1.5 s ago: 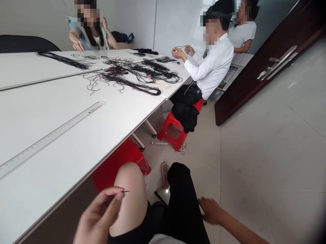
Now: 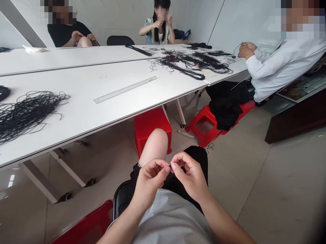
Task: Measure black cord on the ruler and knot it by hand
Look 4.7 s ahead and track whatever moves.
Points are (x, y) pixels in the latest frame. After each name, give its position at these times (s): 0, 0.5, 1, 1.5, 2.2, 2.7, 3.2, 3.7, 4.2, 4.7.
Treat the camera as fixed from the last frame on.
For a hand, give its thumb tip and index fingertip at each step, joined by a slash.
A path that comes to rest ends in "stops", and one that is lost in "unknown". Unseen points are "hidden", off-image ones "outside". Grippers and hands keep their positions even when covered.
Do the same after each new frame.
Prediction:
left hand: (169, 167)/(168, 168) (168, 167)/(166, 170) (170, 167)/(172, 168) (168, 175)/(169, 174) (166, 175)/(167, 174) (167, 174)/(167, 174) (164, 174)/(168, 175) (164, 172)/(165, 172) (165, 173)/(166, 174) (166, 174)/(167, 175)
right hand: (173, 165)/(173, 166) (174, 167)/(171, 170) (175, 167)/(176, 170) (176, 173)/(176, 176) (172, 172)/(173, 175) (172, 172)/(174, 175) (172, 173)/(173, 174) (168, 170)/(170, 171) (173, 171)/(171, 174) (174, 174)/(172, 175)

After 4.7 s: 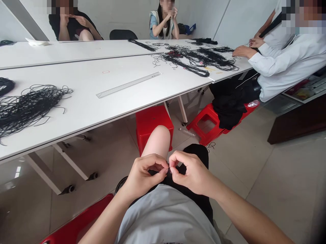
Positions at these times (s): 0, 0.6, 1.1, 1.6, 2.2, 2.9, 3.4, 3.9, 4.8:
thin black cord: (169, 165) (168, 165) (167, 162) (167, 164) (168, 165) (169, 161) (173, 159) (173, 162) (174, 163)
left hand: (168, 170)/(169, 171) (165, 169)/(168, 169) (165, 165)/(165, 165) (166, 167)/(166, 166) (170, 169)/(168, 168) (166, 158)/(169, 159) (169, 162)/(171, 166) (172, 165)/(171, 165) (173, 165)/(174, 164)
right hand: (175, 170)/(174, 171) (171, 168)/(172, 169) (174, 162)/(172, 162) (173, 165)/(173, 168) (173, 165)/(173, 168) (173, 160)/(171, 165) (181, 161)/(179, 160) (179, 165)/(178, 163) (177, 159)/(175, 163)

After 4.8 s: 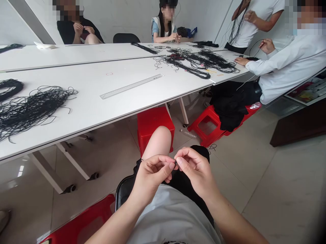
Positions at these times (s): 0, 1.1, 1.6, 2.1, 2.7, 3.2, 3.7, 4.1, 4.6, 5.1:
thin black cord: (175, 162) (171, 160) (172, 164) (176, 163) (174, 162) (173, 163) (172, 161) (168, 161) (168, 163) (168, 166)
left hand: (174, 164)/(176, 163) (171, 162)/(170, 163) (172, 165)/(172, 167) (174, 166)/(174, 164) (171, 168)/(173, 167) (171, 164)/(171, 163) (170, 166)/(171, 165) (166, 164)/(167, 164) (167, 166)/(167, 166) (164, 173)/(168, 172)
right hand: (178, 158)/(176, 162) (176, 163)/(176, 165) (177, 163)/(177, 167) (180, 164)/(181, 166) (177, 166)/(179, 167) (176, 162)/(178, 164) (174, 164)/(176, 166) (173, 162)/(173, 165) (175, 164)/(168, 162) (175, 166)/(174, 172)

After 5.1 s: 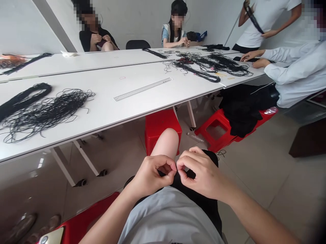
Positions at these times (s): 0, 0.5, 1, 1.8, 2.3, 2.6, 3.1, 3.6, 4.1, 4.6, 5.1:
thin black cord: (176, 167) (170, 166) (170, 161) (173, 161) (172, 160) (175, 159) (174, 156) (184, 167) (183, 162) (181, 162) (179, 165)
left hand: (172, 174)/(176, 173) (167, 171)/(169, 171) (170, 166)/(170, 163) (172, 165)/(174, 163) (173, 161)/(173, 161) (174, 160)/(177, 164) (173, 157)/(175, 164) (181, 167)/(180, 174) (181, 163)/(179, 169) (180, 163)/(178, 170) (179, 166)/(181, 169)
right hand: (183, 167)/(182, 173) (174, 170)/(175, 171) (175, 163)/(174, 166) (178, 162)/(176, 166) (177, 162)/(174, 158) (179, 157)/(177, 161) (180, 153)/(176, 151) (188, 159)/(185, 164) (306, 142)/(313, 133) (225, 157)/(223, 156) (182, 164)/(179, 167)

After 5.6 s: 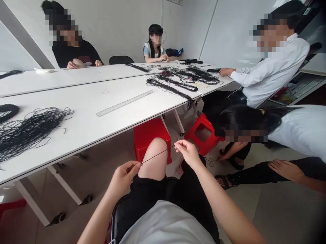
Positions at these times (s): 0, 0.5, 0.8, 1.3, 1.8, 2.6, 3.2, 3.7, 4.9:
thin black cord: (153, 157) (142, 155) (120, 140) (94, 109) (96, 114) (97, 113) (96, 113) (95, 112) (161, 140)
left hand: (141, 164)/(143, 166) (127, 164)/(130, 164) (115, 143)/(119, 149) (89, 110)/(89, 113) (92, 113)/(94, 116) (93, 113)/(93, 116) (93, 113)/(93, 116) (92, 112)/(93, 115) (158, 139)/(156, 145)
right hand: (176, 143)/(175, 145) (181, 141)/(179, 142) (160, 118)/(158, 119) (125, 95)/(126, 97) (126, 99)/(128, 100) stops

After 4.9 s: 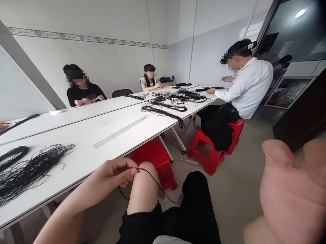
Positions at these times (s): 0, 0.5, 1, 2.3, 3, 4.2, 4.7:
thin black cord: (142, 169) (141, 167) (153, 164) (121, 189) (149, 188) (147, 189) (148, 192)
left hand: (137, 170)/(138, 175) (140, 168)/(141, 172) (152, 164)/(154, 168) (99, 185)/(93, 179) (147, 189)/(151, 192) (145, 188)/(151, 190) (144, 195)/(149, 195)

